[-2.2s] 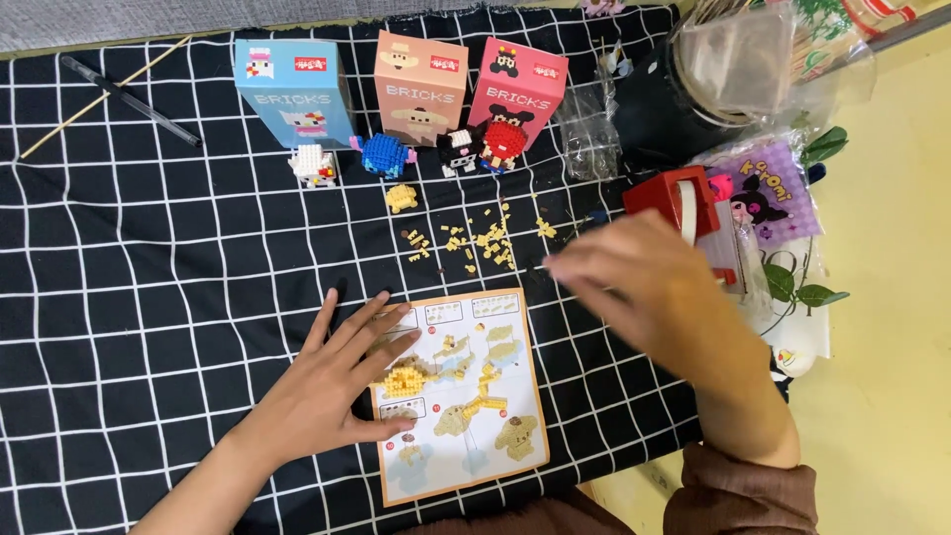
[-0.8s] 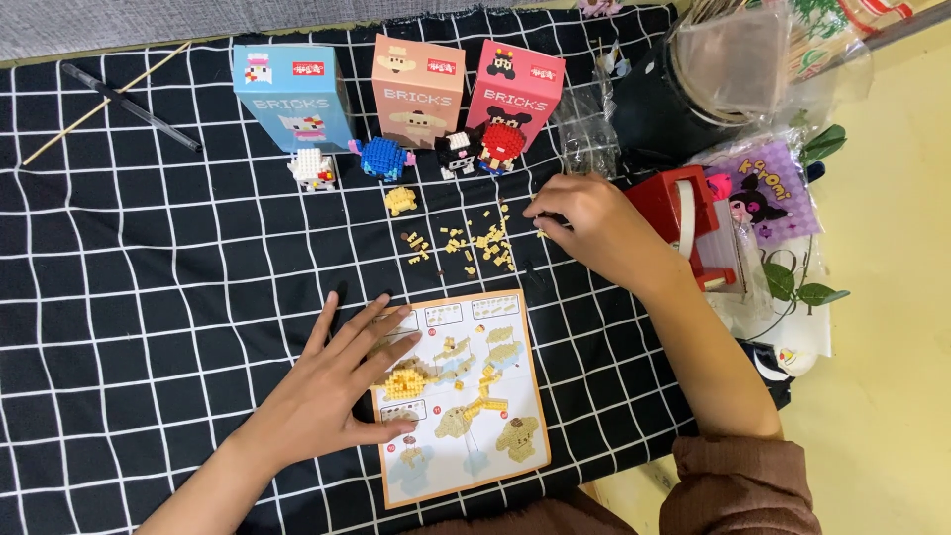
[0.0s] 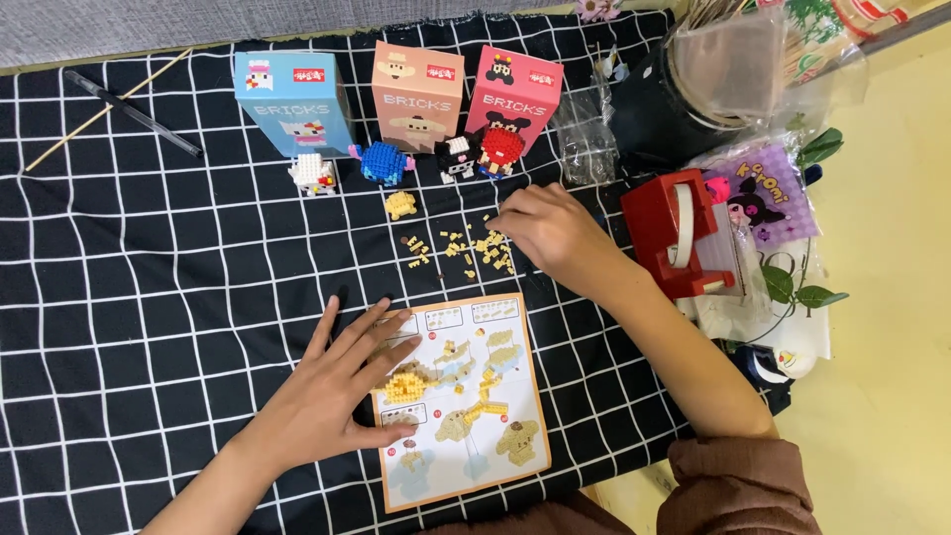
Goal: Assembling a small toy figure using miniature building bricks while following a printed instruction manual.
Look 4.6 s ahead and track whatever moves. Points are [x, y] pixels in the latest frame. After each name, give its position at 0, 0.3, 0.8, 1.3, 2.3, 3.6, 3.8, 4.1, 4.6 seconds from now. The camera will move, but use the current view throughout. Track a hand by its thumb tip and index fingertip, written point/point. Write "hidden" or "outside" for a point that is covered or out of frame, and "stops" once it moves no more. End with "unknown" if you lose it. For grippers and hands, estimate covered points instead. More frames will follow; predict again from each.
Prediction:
left hand: [417, 432]/[421, 341] [417, 431]/[421, 339] [417, 431]/[421, 340] [417, 431]/[421, 341] [414, 432]/[418, 340] [411, 270]/[410, 265] [410, 277]/[409, 273] [416, 281]/[412, 277] [414, 280]/[413, 280]
right hand: [508, 234]/[491, 228] [510, 239]/[500, 235] [510, 265]/[503, 265] [507, 267]/[502, 263] [460, 249]/[455, 248] [500, 361]/[498, 373] [497, 369]/[484, 373] [524, 294]/[506, 294] [472, 230]/[458, 232]

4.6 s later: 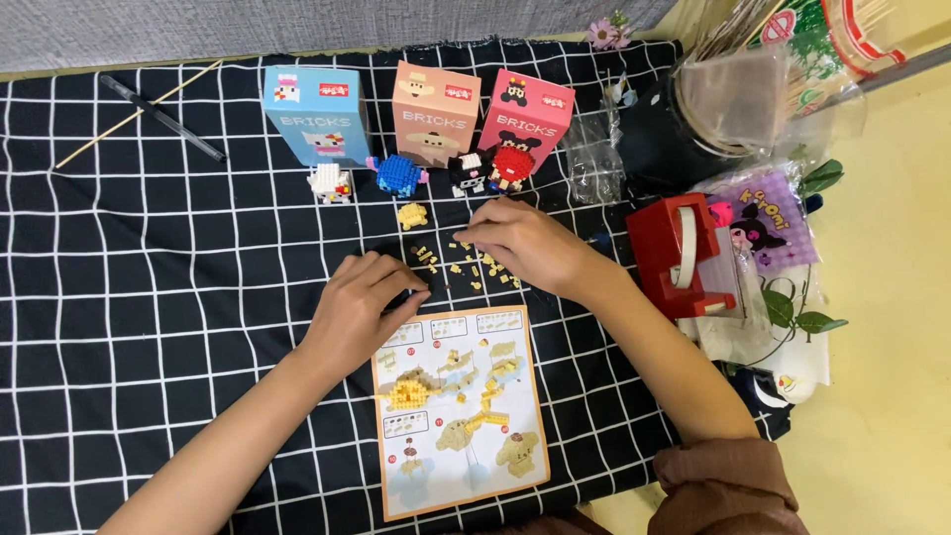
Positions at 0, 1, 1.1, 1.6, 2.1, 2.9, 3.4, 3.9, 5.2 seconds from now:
right hand: [482, 244]/[468, 246] [524, 251]/[517, 248] [522, 251]/[518, 251] [562, 237]/[563, 238] [566, 249]/[568, 247] [521, 346]/[515, 344] [545, 331]/[532, 326] [510, 352]/[508, 348] [536, 324]/[542, 336]

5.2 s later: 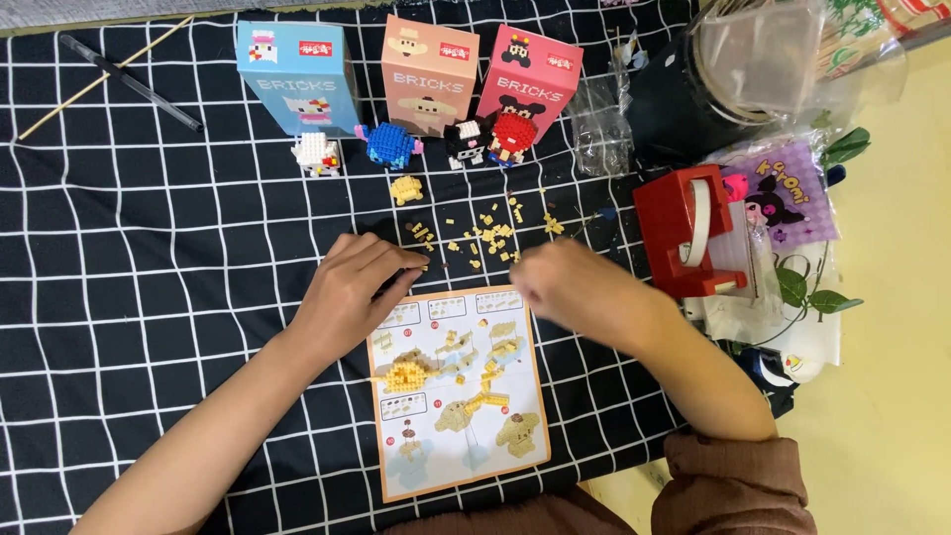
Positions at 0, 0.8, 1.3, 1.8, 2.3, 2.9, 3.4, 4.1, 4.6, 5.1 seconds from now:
partly built yellow brick figure: [406, 376] [406, 376] [412, 378] [435, 388] [438, 391] [438, 394] [437, 391] [435, 389] [437, 385] [433, 392]
left hand: [418, 270]/[425, 266] [419, 274]/[422, 271] [408, 407]/[421, 361] [434, 417]/[439, 388] [438, 422]/[445, 388] [442, 427]/[449, 390] [439, 425]/[451, 386] [439, 423]/[451, 384] [439, 420]/[455, 373] [435, 429]/[454, 377]
right hand: [538, 302]/[544, 315] [544, 284]/[535, 285] [547, 283]/[538, 283] [545, 283]/[535, 283] [546, 283]/[536, 285] [546, 284]/[536, 283] [546, 282]/[535, 282] [547, 293]/[537, 281] unknown

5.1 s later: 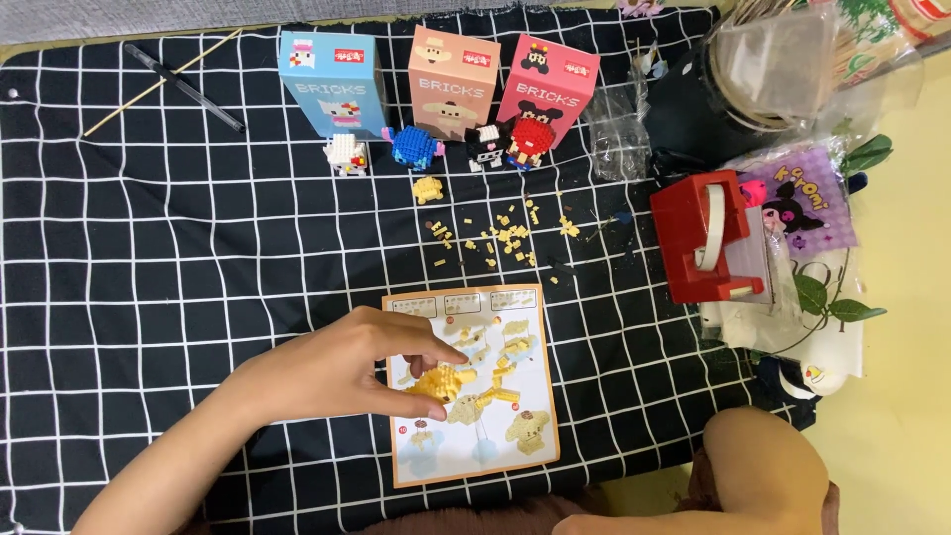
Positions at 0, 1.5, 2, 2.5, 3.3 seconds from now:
partly built yellow brick figure: [441, 383] [440, 371] [445, 372] [437, 374] [430, 353]
left hand: [442, 419]/[462, 370] [443, 402]/[461, 359] [447, 404]/[464, 361] [445, 408]/[452, 368] [441, 378]/[459, 336]

